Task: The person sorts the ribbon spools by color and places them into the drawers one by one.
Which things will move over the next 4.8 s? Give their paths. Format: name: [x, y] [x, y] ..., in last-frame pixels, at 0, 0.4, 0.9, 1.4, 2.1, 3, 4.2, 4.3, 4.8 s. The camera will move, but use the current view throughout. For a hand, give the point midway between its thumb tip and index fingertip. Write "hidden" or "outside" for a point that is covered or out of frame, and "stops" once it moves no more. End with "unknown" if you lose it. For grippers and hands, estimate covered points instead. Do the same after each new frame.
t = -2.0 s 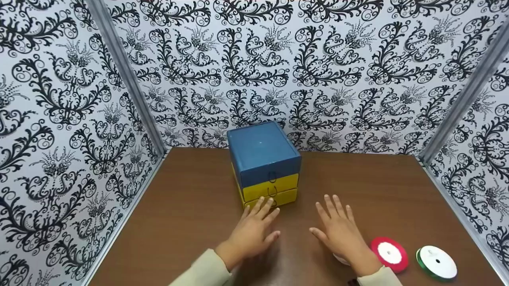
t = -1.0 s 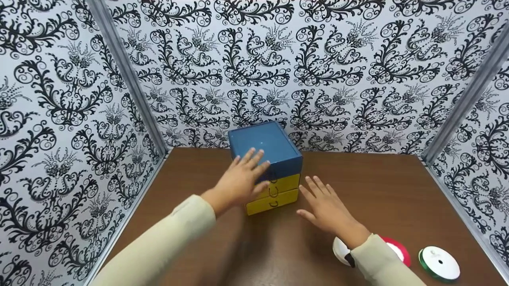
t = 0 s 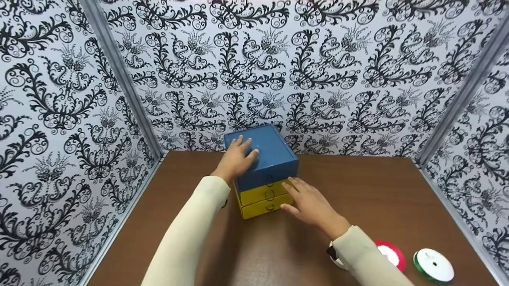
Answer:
blue plastic drawer: [269, 175] [269, 175] [269, 175] [269, 175] [269, 174] [269, 175] [271, 179] [272, 180] [274, 184]
right hand: [284, 195] [285, 191] [281, 185] [277, 181] [269, 184] [261, 187] [269, 200] [269, 202] [271, 211]

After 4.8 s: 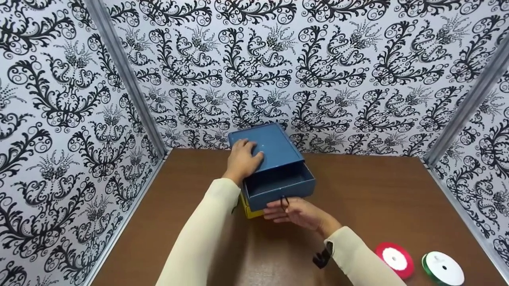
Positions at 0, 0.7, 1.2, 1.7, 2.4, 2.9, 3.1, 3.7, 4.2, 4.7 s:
blue plastic drawer: [279, 185] [283, 194] [285, 201] [287, 203] stops
right hand: [276, 212] [283, 226] [287, 240] [292, 246] [294, 251] [309, 251] [320, 246] [352, 236] [391, 237] [420, 243]

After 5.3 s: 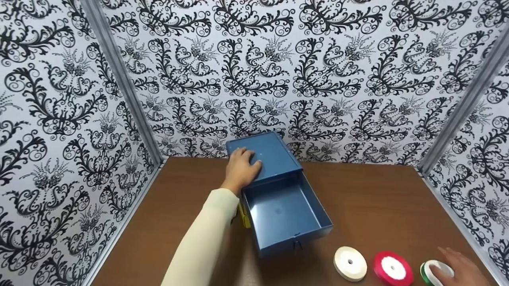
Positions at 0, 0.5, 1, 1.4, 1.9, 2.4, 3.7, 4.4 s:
green ribbon spool with white sides: [438, 274] [435, 272] [434, 273] [434, 271] [426, 259] [409, 248] [365, 223] [345, 205]
right hand: [435, 260] [432, 268] [428, 271] [429, 269] [420, 258] [404, 248] [361, 227] [342, 211]

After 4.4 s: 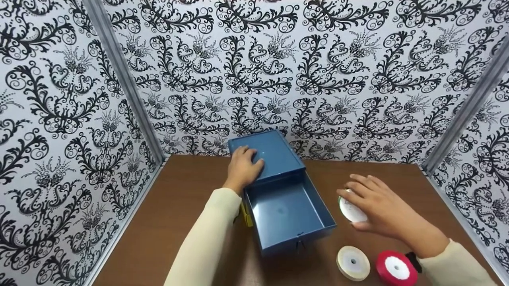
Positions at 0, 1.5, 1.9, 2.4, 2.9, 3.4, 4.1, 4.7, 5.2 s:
green ribbon spool with white sides: [354, 208] [296, 204] [291, 206] [289, 205] [286, 206] [287, 204] [288, 200] stops
right hand: [347, 211] [290, 210] [284, 212] [281, 209] [280, 211] [281, 210] [296, 216] [294, 215] [294, 206]

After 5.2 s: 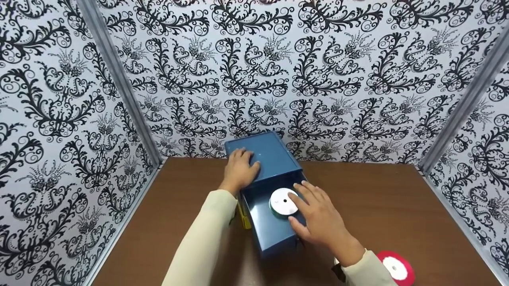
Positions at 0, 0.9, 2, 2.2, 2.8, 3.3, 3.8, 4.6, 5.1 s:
blue plastic drawer: [279, 220] [275, 212] [266, 196] [265, 195] [265, 192] [265, 190] [271, 185] stops
right hand: [291, 207] [290, 194] [273, 168] [272, 165] [272, 160] [270, 165] [270, 167] [289, 182] [292, 198]

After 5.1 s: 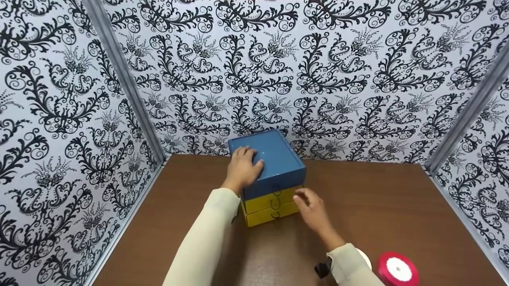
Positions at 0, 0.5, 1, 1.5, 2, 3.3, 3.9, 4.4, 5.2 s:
yellow plastic drawer: [274, 199] [274, 199] [274, 199] [274, 198] [275, 199] [279, 208] [282, 213] [284, 216] [286, 221]
right hand: [295, 196] [281, 207] [272, 211] [268, 210] [268, 212] [275, 230] [280, 238] [283, 243] [290, 255]

